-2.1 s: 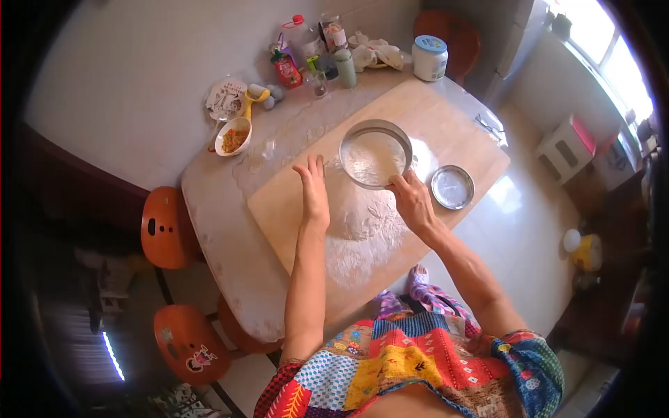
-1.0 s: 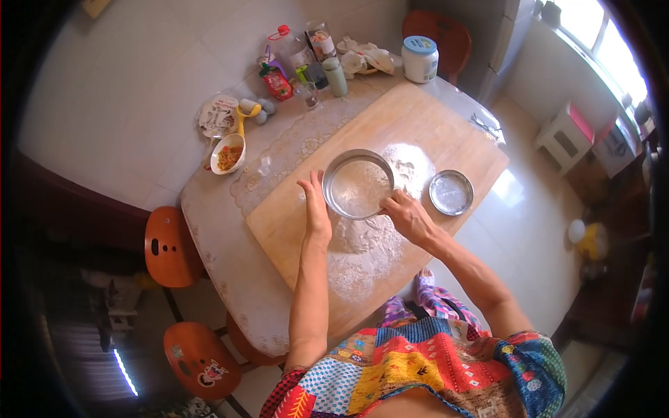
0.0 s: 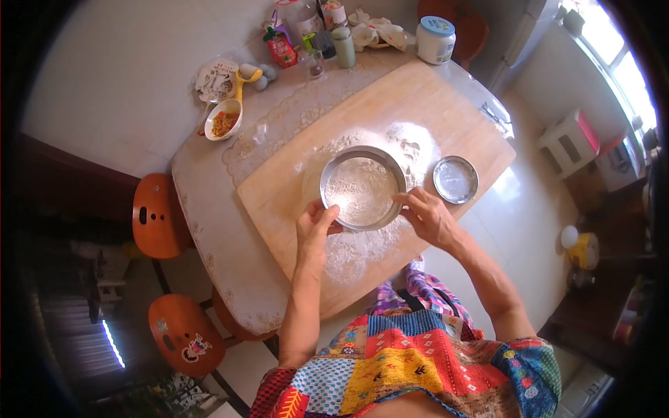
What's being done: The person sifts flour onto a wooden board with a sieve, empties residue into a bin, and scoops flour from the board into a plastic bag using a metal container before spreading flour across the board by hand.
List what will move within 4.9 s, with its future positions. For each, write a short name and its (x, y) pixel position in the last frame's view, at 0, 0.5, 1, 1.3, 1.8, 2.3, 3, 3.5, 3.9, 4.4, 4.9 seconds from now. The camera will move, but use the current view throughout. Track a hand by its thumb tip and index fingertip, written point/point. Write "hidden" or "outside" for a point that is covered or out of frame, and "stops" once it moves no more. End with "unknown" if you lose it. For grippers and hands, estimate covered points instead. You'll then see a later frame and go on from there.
round metal flour sieve: (363, 188) (358, 191) (356, 204) (354, 213) (335, 205) (389, 160) (450, 117) stops
dark-framed eyeglasses: (494, 116) (494, 116) (494, 116) (494, 116) (494, 116) (494, 116) (495, 116) (497, 113) (514, 150) (492, 197) (542, 170)
left hand: (339, 208)/(336, 204) (303, 208)/(318, 194) (322, 219)/(320, 211) (327, 238)/(314, 221) (310, 233)/(304, 221) (376, 190)/(362, 187) (433, 119)/(433, 120) (468, 110)/(460, 101) (504, 128)/(510, 120) (480, 186)/(478, 185) (536, 160)/(527, 165)
right hand: (400, 216)/(397, 202) (396, 212)/(396, 207) (395, 228)/(391, 219) (396, 234)/(391, 221) (446, 188)/(444, 167) (507, 122)/(509, 120) (509, 123)/(510, 117) (504, 116)/(503, 115) (516, 137)/(513, 143) (515, 185)/(508, 188) (572, 156)/(573, 155)

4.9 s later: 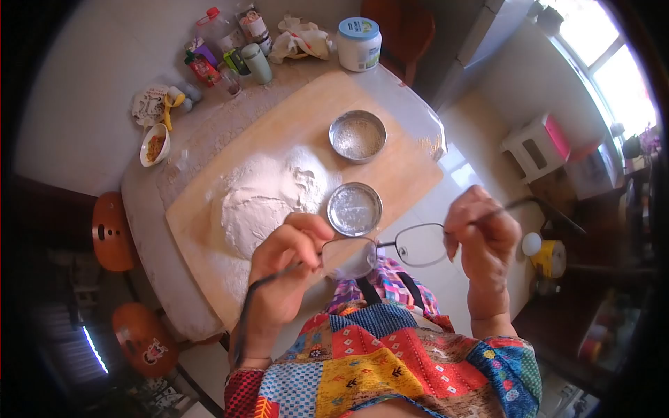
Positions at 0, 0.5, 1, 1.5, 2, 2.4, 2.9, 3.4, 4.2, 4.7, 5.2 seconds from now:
round metal flour sieve: (358, 136) (358, 136) (358, 136) (356, 136) (328, 167) (291, 162) (285, 202) (270, 221) (265, 217) (279, 211) (293, 205)
left hand: (318, 266)/(312, 266) outside/(191, 322) (224, 295)/(218, 168) (314, 182)/(313, 182) (305, 188)/(303, 188) (286, 200)/(277, 193) (264, 248)/(262, 230) (283, 270)/(266, 251) (290, 261)/(263, 244) (299, 258)/(275, 239) (308, 249)/(288, 230)
right hand: (449, 231)/(449, 231) (564, 296)/(549, 298) (487, 133)/(480, 123) (379, 161)/(375, 151) (378, 172)/(365, 164) (363, 166)/(354, 160) (327, 182)/(321, 166) (298, 174)/(289, 169) (295, 213)/(282, 200) (285, 206)/(286, 200) (301, 203)/(304, 195)

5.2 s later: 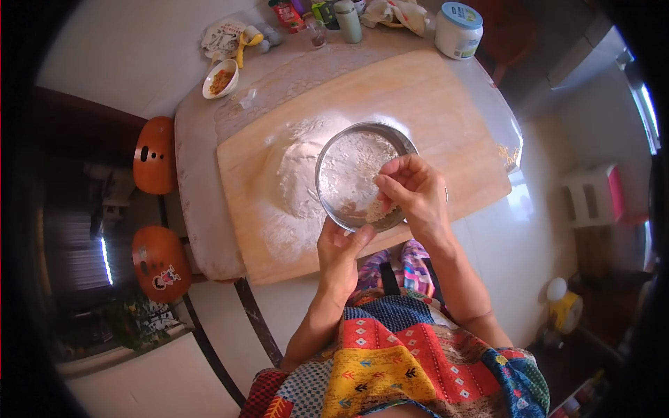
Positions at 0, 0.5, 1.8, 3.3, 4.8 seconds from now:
round metal flour sieve: (367, 177) (376, 172) (437, 152) outside outside
left hand: (371, 229)/(353, 202) (374, 221)/(357, 195) (390, 172)/(384, 173) (490, 400)/(501, 393) outside
right hand: (380, 179)/(384, 171) (398, 174)/(397, 163) (471, 170)/(462, 181) outside outside

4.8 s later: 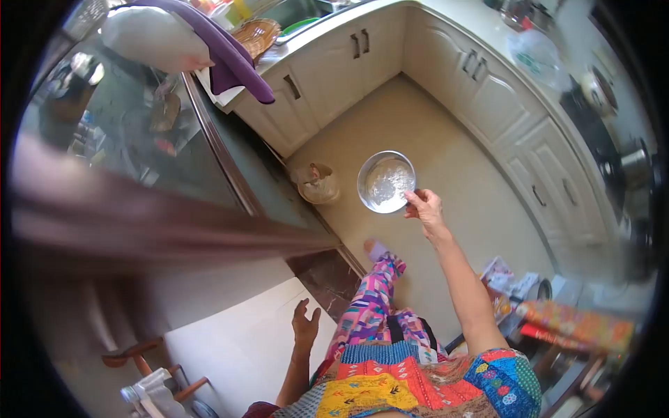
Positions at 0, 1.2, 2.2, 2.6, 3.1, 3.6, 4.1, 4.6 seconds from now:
round metal flour sieve: (387, 182) (310, 165) (312, 167) (318, 173) (315, 172) (306, 172) (306, 168) (282, 62)
left hand: (318, 310)/(306, 299) (422, 276)/(415, 287) (410, 257)/(404, 265) (405, 250)/(401, 259) (410, 249)/(404, 259) (409, 251)/(405, 260) (406, 254)/(401, 264) (398, 275)/(385, 285)
right hand: (407, 192)/(410, 192) (307, 164)/(315, 159) (308, 166)/(316, 164) (327, 162)/(330, 163) (326, 161)/(329, 164) (320, 177)/(317, 170) (319, 173)/(317, 165) (299, 58)/(304, 62)

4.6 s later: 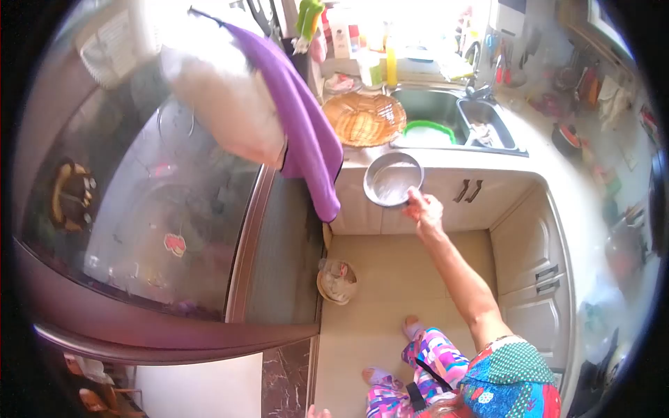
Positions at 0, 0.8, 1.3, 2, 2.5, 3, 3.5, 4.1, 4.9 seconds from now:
round metal flour sieve: (393, 179) (487, 101) (490, 141) hidden hidden hidden hidden hidden hidden
left hand: (326, 410)/(312, 405) (398, 306)/(374, 309) (404, 275)/(393, 279) (406, 215)/(401, 229) (396, 208)/(395, 208) (341, 242)/(341, 230) outside unknown
right hand: (410, 191)/(412, 194) (484, 113)/(492, 114) (506, 134)/(505, 139) (403, 161)/(400, 150) (367, 188)/(368, 177) (364, 209)/(367, 200) (312, 330)/(311, 329) unknown

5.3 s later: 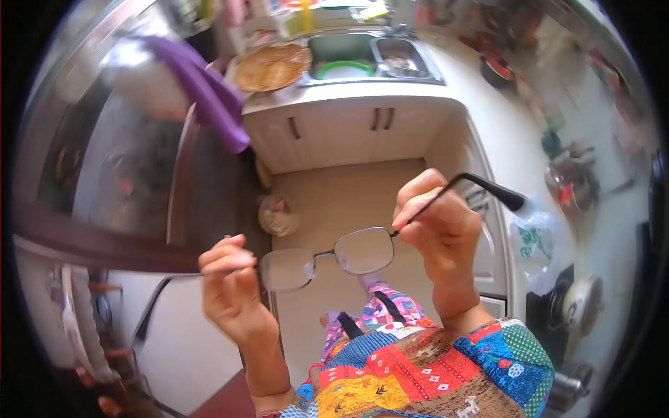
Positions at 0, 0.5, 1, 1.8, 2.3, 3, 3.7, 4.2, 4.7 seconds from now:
dark-framed eyeglasses: (326, 258) (518, 156) (411, 241) (149, 361) (78, 341) hidden hidden hidden hidden
left hand: (247, 271)/(250, 263) (411, 208)/(417, 183) (398, 283)/(405, 238) (127, 406)/(116, 392) (84, 371)/(75, 366) unknown
right hand: (398, 226)/(401, 219) (519, 171)/(519, 173) (415, 176)/(416, 173) (147, 359)/(145, 358) (74, 333)/(72, 333) unknown

